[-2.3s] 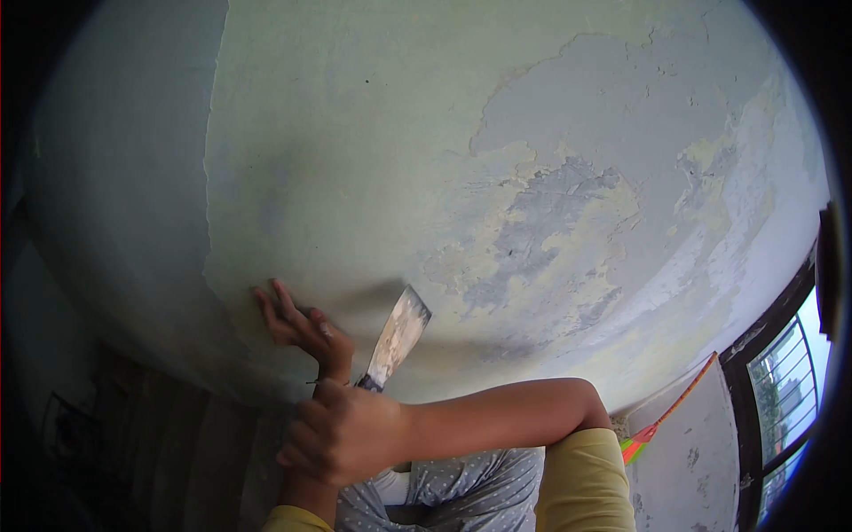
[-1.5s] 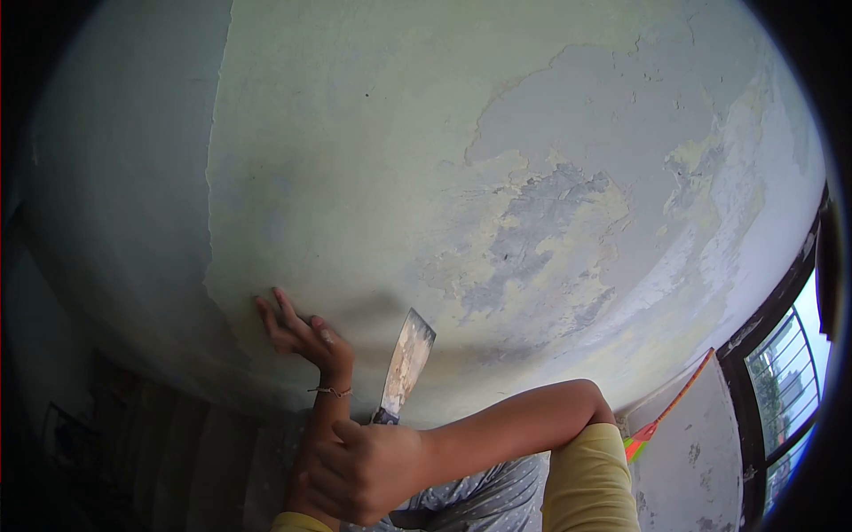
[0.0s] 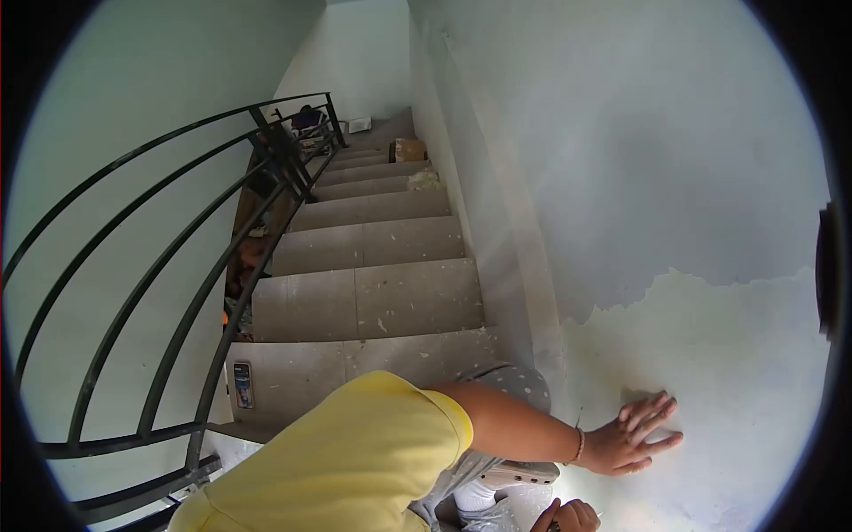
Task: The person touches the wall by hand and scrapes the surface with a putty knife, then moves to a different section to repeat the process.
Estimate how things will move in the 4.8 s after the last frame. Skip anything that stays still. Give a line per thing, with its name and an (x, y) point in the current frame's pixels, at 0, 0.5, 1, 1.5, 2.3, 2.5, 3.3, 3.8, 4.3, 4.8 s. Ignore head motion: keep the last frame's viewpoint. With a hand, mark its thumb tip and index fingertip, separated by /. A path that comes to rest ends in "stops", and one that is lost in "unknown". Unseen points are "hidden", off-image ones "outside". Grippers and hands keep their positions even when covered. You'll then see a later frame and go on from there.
putty knife with black handle: (554, 527) (533, 519) outside outside outside (624, 520) (652, 531) outside outside outside
left hand: (647, 456)/(678, 433) (645, 469)/(672, 442) (647, 469)/(672, 439) (642, 499)/(663, 501) (658, 470)/(682, 452) (660, 473)/(684, 456) (658, 474)/(684, 464) (658, 479)/(685, 464) (660, 511)/(697, 498) outside
right hand: (564, 497)/(560, 525) (542, 490)/(539, 517) (534, 509)/outside outside outside (536, 520)/(549, 524) (584, 517)/(596, 524) (584, 531)/outside outside outside

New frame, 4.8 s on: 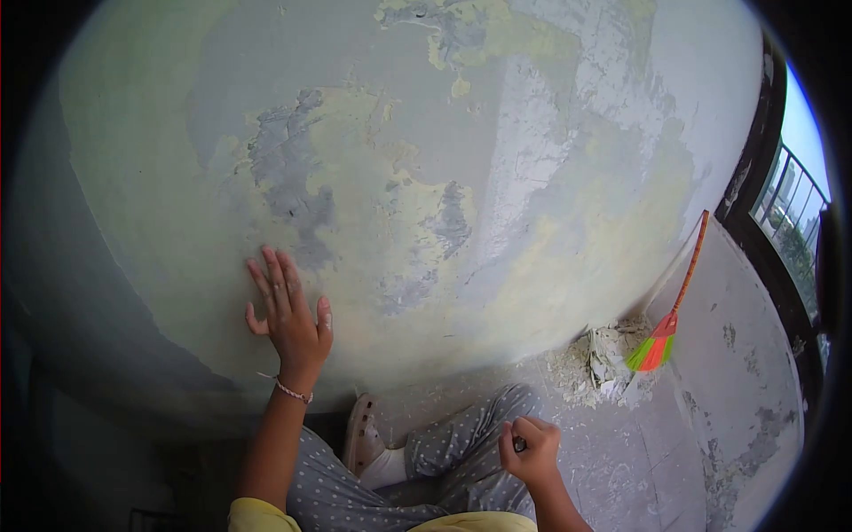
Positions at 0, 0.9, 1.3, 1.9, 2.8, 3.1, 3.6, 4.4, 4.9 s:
putty knife with black handle: (519, 443) (574, 451) (517, 395) (450, 301) (435, 334) (431, 343) (438, 322) (438, 322) (443, 313)
left hand: (311, 290)/(269, 253) (261, 249)/(228, 203) (340, 319)/(331, 291) (340, 330)/(333, 303) stops
right hand: (508, 426)/(517, 441) (559, 437)/(573, 450) (465, 475)/(490, 468) (396, 384)/(424, 392) (393, 406)/(415, 408) (396, 403)/(408, 402) (401, 401)/(411, 394) (398, 350)/(417, 360) (399, 369)/(418, 373)

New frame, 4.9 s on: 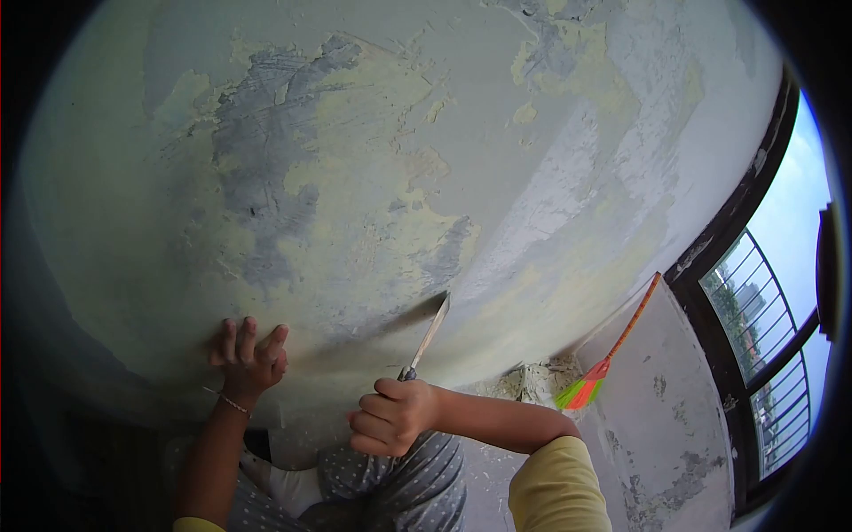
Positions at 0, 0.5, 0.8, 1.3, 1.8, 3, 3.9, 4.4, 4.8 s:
putty knife with black handle: (415, 359) (420, 404) (414, 382) (426, 361) (415, 379) (416, 376) (425, 366) (428, 359) (459, 370)
right hand: (360, 418)/(383, 425) (378, 461)/(402, 463) (372, 451)/(394, 451) (378, 437)/(401, 435) (385, 448)/(395, 446) (392, 460)/(397, 455) (385, 435)/(391, 430) (389, 426)/(395, 424) (413, 439)/(442, 442)

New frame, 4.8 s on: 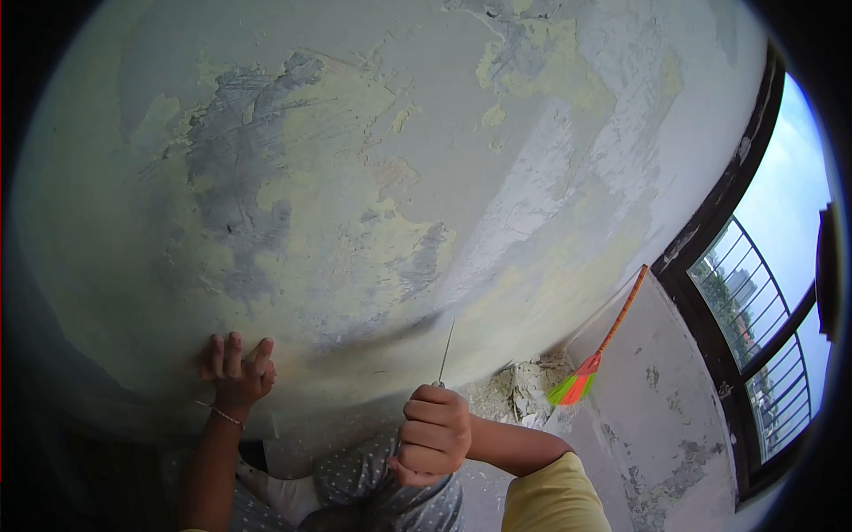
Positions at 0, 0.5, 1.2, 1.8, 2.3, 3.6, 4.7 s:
putty knife with black handle: (441, 375) (450, 314) (470, 313) (516, 404) (463, 433) (493, 412) (435, 371)
right hand: (398, 444)/(428, 446) (342, 351)/(382, 375) (398, 334)/(416, 367) (576, 414)/(564, 416) (470, 418)/(463, 425) (552, 435)/(528, 404) (371, 444)/(407, 453)

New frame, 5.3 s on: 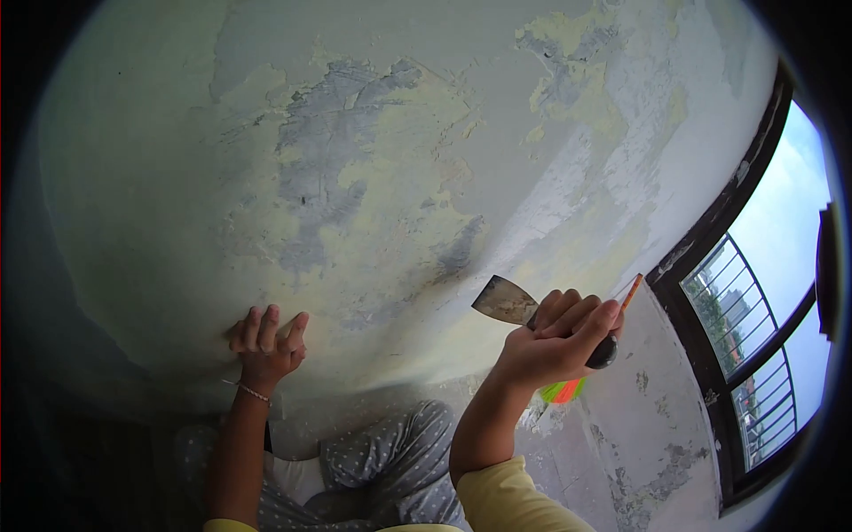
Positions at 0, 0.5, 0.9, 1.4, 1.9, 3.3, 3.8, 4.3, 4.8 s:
putty knife with black handle: (530, 314) (558, 292) (545, 285) (566, 308) (528, 288) (522, 304) (554, 310) (560, 317) (555, 304)
right hand: (616, 299)/(589, 328) (654, 253)/(636, 288) (632, 235)/(614, 268) (688, 334)/(629, 337) (585, 244)/(575, 279) (600, 297)/(576, 317) (654, 314)/(614, 330) (658, 320)/(620, 337) (643, 304)/(612, 322)

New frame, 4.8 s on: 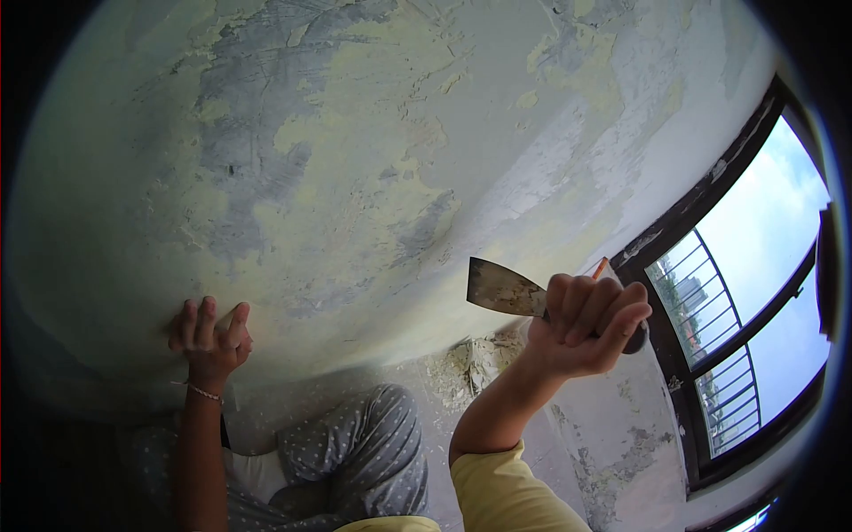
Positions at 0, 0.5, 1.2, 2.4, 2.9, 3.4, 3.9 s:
putty knife with black handle: (539, 301) (489, 285) (546, 302) (534, 302) (535, 289) (514, 296) (466, 289)
right hand: (643, 308)/(603, 323) (556, 242)/(549, 278) (641, 283)/(607, 310) (655, 286)/(615, 318) (627, 248)/(601, 294) (604, 265)/(581, 309) (509, 240)/(517, 281)

